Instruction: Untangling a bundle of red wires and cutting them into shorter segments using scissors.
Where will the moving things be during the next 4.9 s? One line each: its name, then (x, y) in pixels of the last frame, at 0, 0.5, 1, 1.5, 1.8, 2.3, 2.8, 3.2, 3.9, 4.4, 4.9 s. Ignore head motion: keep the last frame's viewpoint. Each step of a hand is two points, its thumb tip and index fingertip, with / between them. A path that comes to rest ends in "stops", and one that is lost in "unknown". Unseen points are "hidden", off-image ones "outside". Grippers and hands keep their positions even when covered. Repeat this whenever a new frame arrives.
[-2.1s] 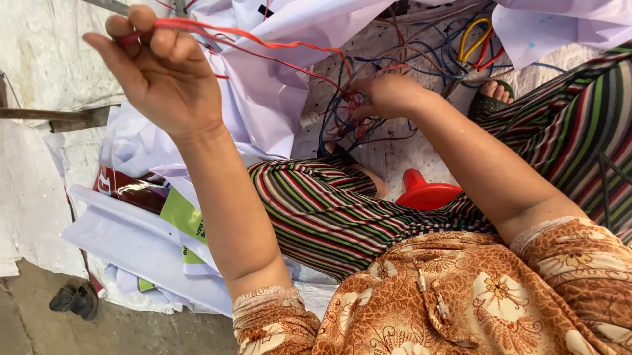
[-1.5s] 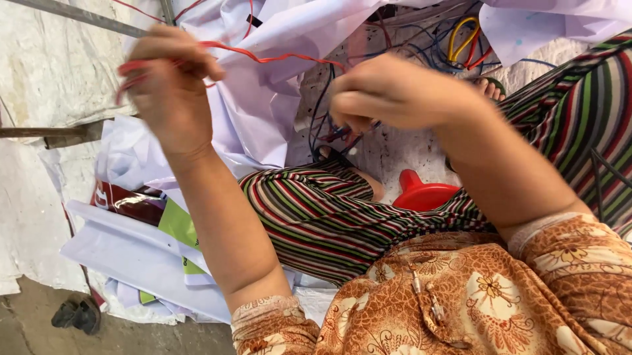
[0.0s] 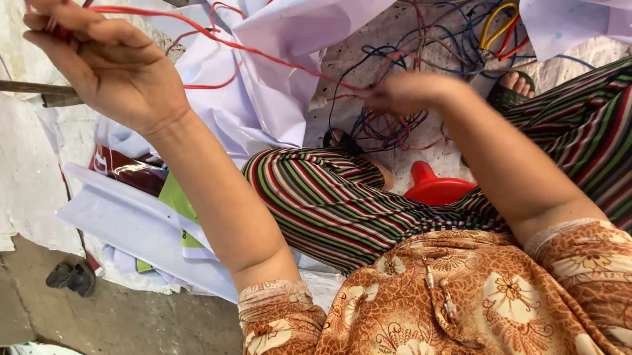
bundle of red wire: (109, 12) outside (335, 29) (313, 41) (172, 54) (341, 37) (317, 18) (269, 5) (145, 38) (222, 41) (331, 37)
tangle of blue and dark red wires: (387, 116) (390, 106) (389, 118) (389, 118) (382, 106) (388, 103) (382, 96) (374, 103) (370, 111) (385, 96) (401, 92)
left hand: (31, 47)/(29, 22) (51, 24)/(49, 0) (366, 61)/(379, 39) (337, 46)/(334, 51) (85, 11)/(102, 1) (378, 56)/(393, 27) (361, 22)/(363, 18) outside/(278, 6) (149, 0)/(165, 4) (247, 6)/(245, 6) (359, 44)/(353, 26)
right hand: (371, 104)/(371, 103) (396, 81)/(386, 69) (374, 59)/(380, 54) (402, 73)/(408, 63) (393, 77)/(396, 75) outside outside (367, 89)/(368, 73) (361, 105)/(357, 102) (404, 38)/(407, 42) (413, 3)/(407, 25)

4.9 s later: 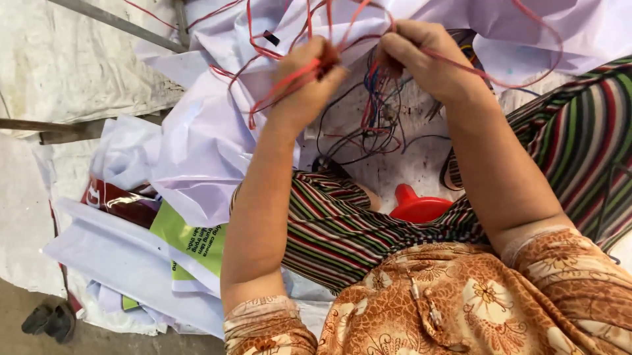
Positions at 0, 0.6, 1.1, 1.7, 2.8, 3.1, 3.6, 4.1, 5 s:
bundle of red wire: (316, 67) (333, 77) (331, 69) (350, 76) (194, 59) (174, 73) (129, 135) (113, 102) (227, 90)
tangle of blue and dark red wires: (378, 113) (367, 97) (376, 86) (385, 121) (356, 103) (365, 106) (367, 117) (373, 133) (371, 146)
left hand: (342, 73)/(335, 58) (342, 75)/(344, 69) (327, 70)/(323, 70) (385, 86)/(388, 89) (107, 42)/(152, 75) (68, 72)/(111, 95) (5, 172)/(42, 184) (164, 167)/(163, 187) (172, 78)/(184, 73)
right hand: (386, 40)/(382, 58) (438, 15)/(432, 57) (465, 3)/(456, 51) (434, 6)/(398, 22) (375, 93)/(370, 78) (396, 101)/(391, 92) (365, 89)/(357, 77) (342, 117)/(345, 120) (344, 130)/(326, 110)

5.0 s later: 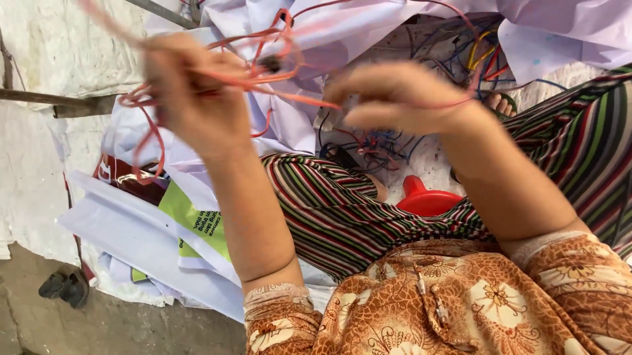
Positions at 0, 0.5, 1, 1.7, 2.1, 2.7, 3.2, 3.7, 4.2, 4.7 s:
bundle of red wire: (227, 77) (109, 99) (167, 99) (298, 83) (285, 66) (299, 70) (290, 67) stops
left hand: (167, 62)/(180, 57) (51, 102)/(63, 83) (202, 64)/(194, 43) (347, 89)/(335, 88) (327, 67)/(323, 69) (349, 77)/(336, 80) (340, 64)/(327, 75) stops
right hand: (352, 122)/(334, 100) (372, 110)/(372, 120) (392, 67)/(389, 86) (379, 88)/(384, 108) (395, 36)/(373, 43) (371, 46)/(371, 53) (372, 45)/(362, 60) (365, 59)/(367, 70) (368, 54)/(363, 65) (357, 76)/(361, 82)

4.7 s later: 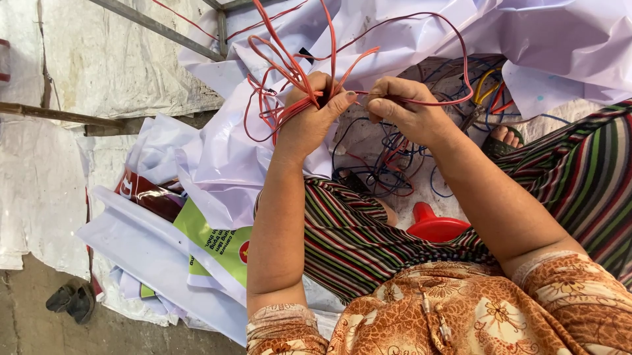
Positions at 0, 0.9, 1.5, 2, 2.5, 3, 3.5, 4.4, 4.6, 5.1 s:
bundle of red wire: (308, 94) (309, 92) (315, 94) (310, 93) (310, 94) (251, 91) (301, 91) (301, 89) (317, 90) (318, 96)
left hand: (355, 93)/(342, 101) (353, 93)/(340, 103) (359, 94)/(347, 104) (350, 96)/(339, 97) (352, 93)/(340, 92) (272, 65)/(279, 69) (347, 88)/(327, 85) (341, 87)/(338, 82) (360, 94)/(355, 87) (368, 103)/(360, 95)
right hand: (370, 102)/(373, 107) (364, 101)/(366, 83) (365, 96)/(369, 97) (368, 110)/(366, 84) (373, 95)/(376, 92) (457, 30)/(432, 36) (391, 80)/(383, 75) (369, 111)/(368, 108) (373, 97)/(378, 87) (372, 95)/(378, 93)

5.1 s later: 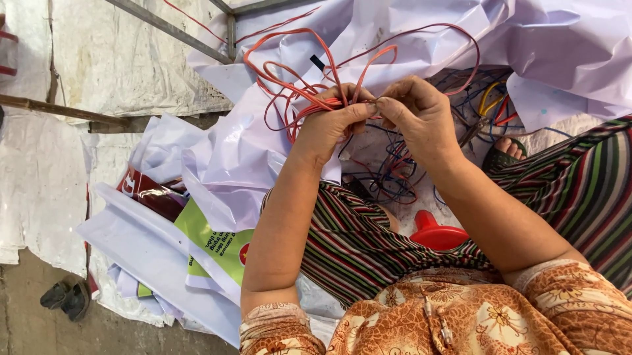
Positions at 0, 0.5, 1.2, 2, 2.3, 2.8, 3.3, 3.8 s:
bundle of red wire: (326, 99) (323, 98) (321, 95) (318, 94) (314, 94) (318, 93) (311, 94) (314, 100)
left hand: (375, 108)/(368, 100) (368, 96)/(363, 97) (365, 97)/(354, 94) (359, 97)/(354, 90) (354, 91)/(351, 89) (354, 91)/(349, 93) (353, 89)/(346, 97) (361, 98)/(354, 106)
right hand: (379, 100)/(386, 98) (383, 99)/(389, 96) (368, 105)/(367, 101) (388, 94)/(387, 101) (396, 85)/(395, 106) (377, 105)/(383, 93) (384, 96)/(386, 111) (378, 96)/(378, 91)

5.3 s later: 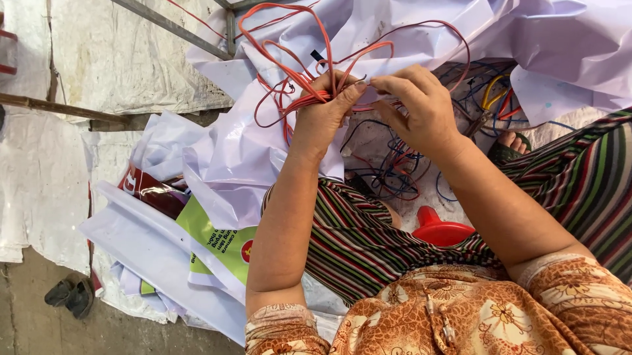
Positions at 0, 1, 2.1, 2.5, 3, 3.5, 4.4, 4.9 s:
bundle of red wire: (318, 92) (315, 90) (341, 91) (352, 87) (344, 85) (338, 86) (292, 71) (262, 79)
scissors with yellow and red handles: (495, 101) (495, 101) (489, 103) (492, 102) (462, 122) (454, 108) (456, 108) (413, 163)
left hand: (362, 89)/(355, 91) (360, 85)/(352, 84) (386, 84)/(383, 86) (393, 86)/(389, 84) (386, 84)/(385, 82) (377, 85)/(374, 82) (325, 51)/(323, 56) (277, 50)/(281, 60)
right hand: (373, 104)/(377, 81) (419, 60)/(412, 64) (493, 109)/(491, 98) (486, 115)/(479, 106) (466, 99)/(462, 102) (459, 122)/(453, 103) (438, 116)/(464, 101) (403, 191)/(415, 143)

